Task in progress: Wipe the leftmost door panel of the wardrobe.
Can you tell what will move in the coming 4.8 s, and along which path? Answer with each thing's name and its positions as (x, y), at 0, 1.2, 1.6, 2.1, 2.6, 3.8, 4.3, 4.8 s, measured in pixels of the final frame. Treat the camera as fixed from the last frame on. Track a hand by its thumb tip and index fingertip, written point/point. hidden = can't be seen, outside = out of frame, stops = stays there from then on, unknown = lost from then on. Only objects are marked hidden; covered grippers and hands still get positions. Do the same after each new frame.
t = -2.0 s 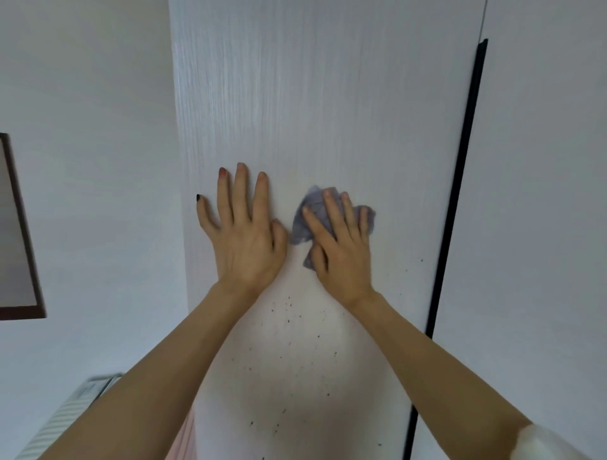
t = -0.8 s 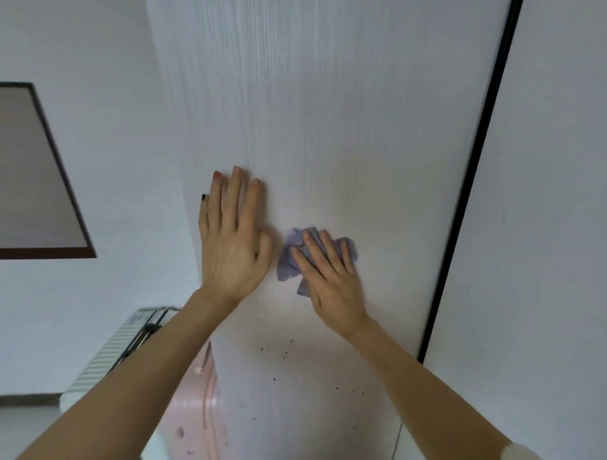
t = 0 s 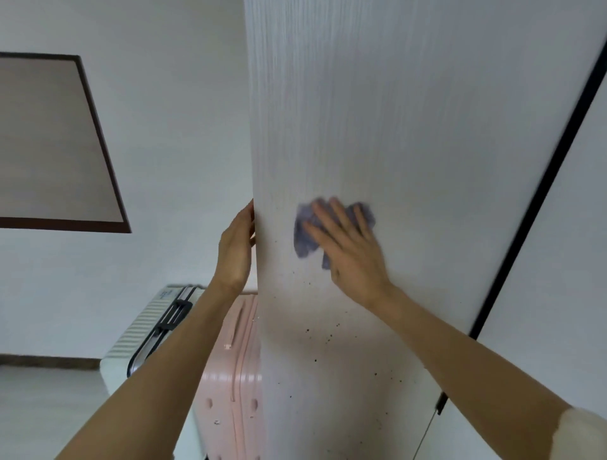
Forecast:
gray-purple cleaning rag: (327, 226) (277, 294) (407, 250) (406, 275) (439, 334) (324, 331) (369, 301) (436, 307)
left hand: (248, 207)/(265, 194) (236, 217)/(259, 220) (280, 245)/(253, 221) (282, 247)/(249, 229) (285, 258)/(248, 239) (261, 302)/(257, 279) (258, 298)/(258, 280) (255, 295)/(261, 278)
right hand: (333, 249)/(310, 209) (293, 308)/(262, 300) (386, 254)/(404, 238) (402, 283)/(405, 262) (458, 322)/(446, 328) (324, 348)/(319, 323) (357, 316)/(372, 289) (413, 311)/(445, 293)

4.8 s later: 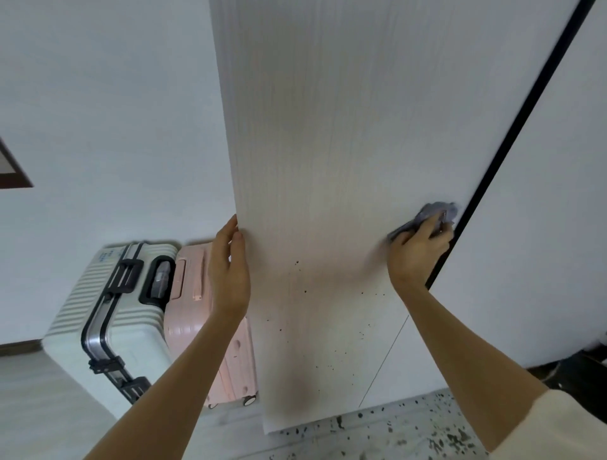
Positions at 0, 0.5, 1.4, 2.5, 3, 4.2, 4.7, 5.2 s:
gray-purple cleaning rag: (425, 219) (286, 280) (286, 288) (373, 299) (387, 323) (281, 334) (263, 348) (278, 358)
left hand: (235, 232)/(238, 213) (234, 246)/(242, 228) (246, 300)/(262, 294) (294, 312)/(274, 288) (300, 331)/(288, 304) (236, 339)/(255, 326) (235, 342)/(253, 334) (257, 350)/(257, 331)
right hand: (403, 226)/(432, 205) (292, 291)/(279, 272) (293, 296)/(280, 273) (358, 304)/(371, 284) (382, 324)/(391, 307) (290, 337)/(275, 325) (275, 357)/(255, 347) (287, 363)/(272, 355)

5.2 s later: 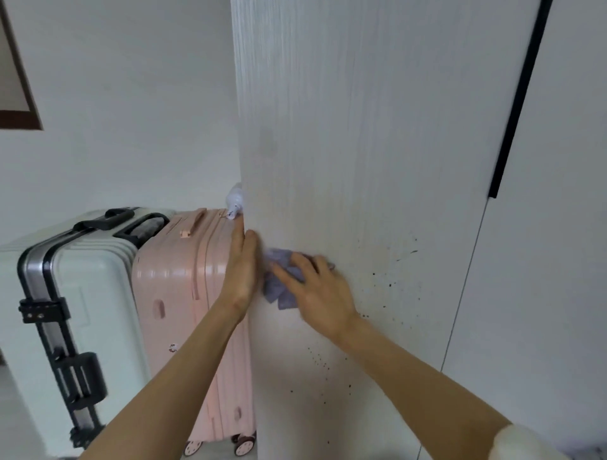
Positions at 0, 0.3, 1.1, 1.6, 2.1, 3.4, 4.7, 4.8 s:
gray-purple cleaning rag: (285, 275) (434, 244) (441, 289) (375, 317) (360, 334) (280, 306) (275, 385) (301, 380)
left hand: (251, 231)/(255, 217) (252, 236)/(246, 211) (252, 255)/(251, 238) (252, 293)/(248, 276) (251, 296)/(247, 278) (245, 296)/(256, 278) (254, 333)/(253, 312) (250, 336)/(248, 315)
right hand: (299, 293)/(275, 259) (432, 239)/(453, 212) (440, 288)/(473, 276) (371, 310)/(368, 314) (361, 344)/(371, 311) (284, 317)/(272, 286) (281, 398)/(269, 370) (310, 390)/(298, 362)

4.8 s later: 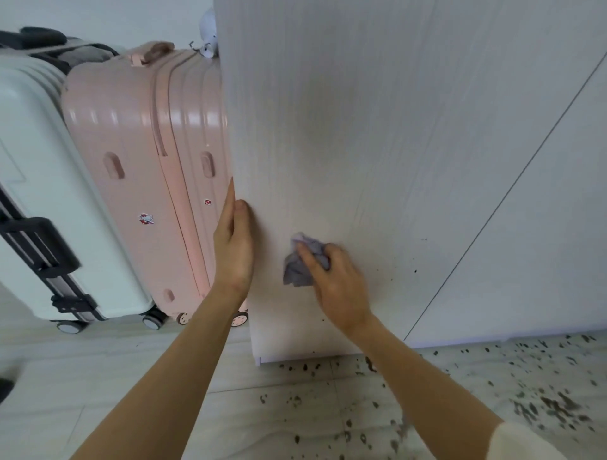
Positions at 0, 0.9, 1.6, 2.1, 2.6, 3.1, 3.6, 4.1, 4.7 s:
gray-purple cleaning rag: (303, 261) (294, 294) (254, 300) (343, 270) (397, 308) (305, 329) (350, 329) (351, 340) (287, 353)
left hand: (240, 202)/(237, 176) (249, 259)/(255, 250) (226, 266)/(258, 263) (243, 283)/(260, 279) (248, 300)/(256, 283) (246, 304)/(258, 288) (247, 307)/(256, 289) (254, 312)/(263, 303) (252, 317)/(246, 302)
right hand: (313, 271)/(301, 241) (310, 305)/(288, 276) (264, 311)/(244, 284) (340, 261)/(343, 268) (388, 310)/(389, 301) (312, 326)/(309, 314) (346, 334)/(367, 327) (356, 341)/(353, 336) (290, 356)/(294, 349)

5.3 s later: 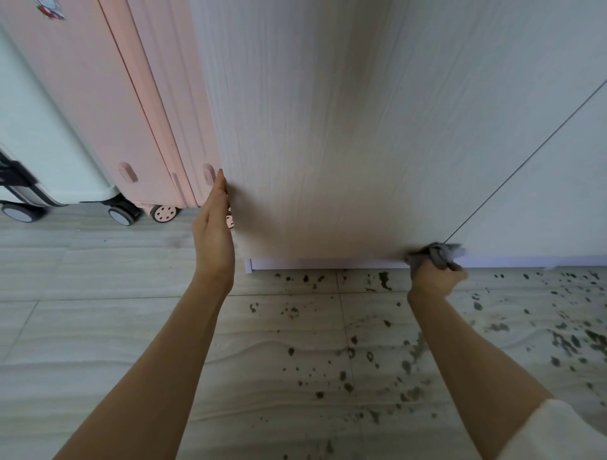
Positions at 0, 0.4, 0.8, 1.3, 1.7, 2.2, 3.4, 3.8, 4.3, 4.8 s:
gray-purple cleaning rag: (433, 255) (284, 245) (403, 246) (241, 256) (224, 165) hidden hidden hidden hidden hidden
left hand: (222, 181)/(222, 166) (218, 181)/(228, 163) (208, 185)/(227, 169) (169, 195)/(204, 189) (166, 96)/(197, 115) unknown
right hand: (428, 261)/(443, 258) (272, 250)/(279, 243) (396, 251)/(402, 244) (236, 259)/(251, 246) (228, 167)/(225, 158) unknown

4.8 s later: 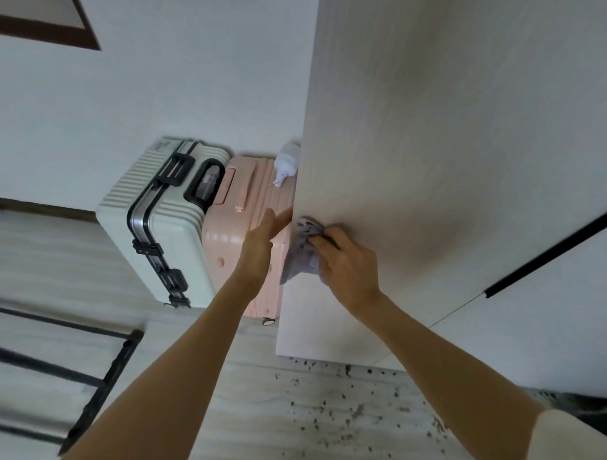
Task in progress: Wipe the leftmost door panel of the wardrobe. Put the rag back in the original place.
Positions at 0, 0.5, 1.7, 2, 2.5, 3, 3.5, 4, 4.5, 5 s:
gray-purple cleaning rag: (303, 250) (309, 248) (399, 313) outside outside outside outside outside outside outside
left hand: (268, 206)/(296, 201) (267, 202)/(296, 199) (367, 259)/(364, 252) outside/(599, 256) outside outside outside outside outside outside
right hand: (304, 263)/(312, 246) (316, 253)/(316, 240) (427, 282)/(405, 274) outside outside outside outside outside outside outside

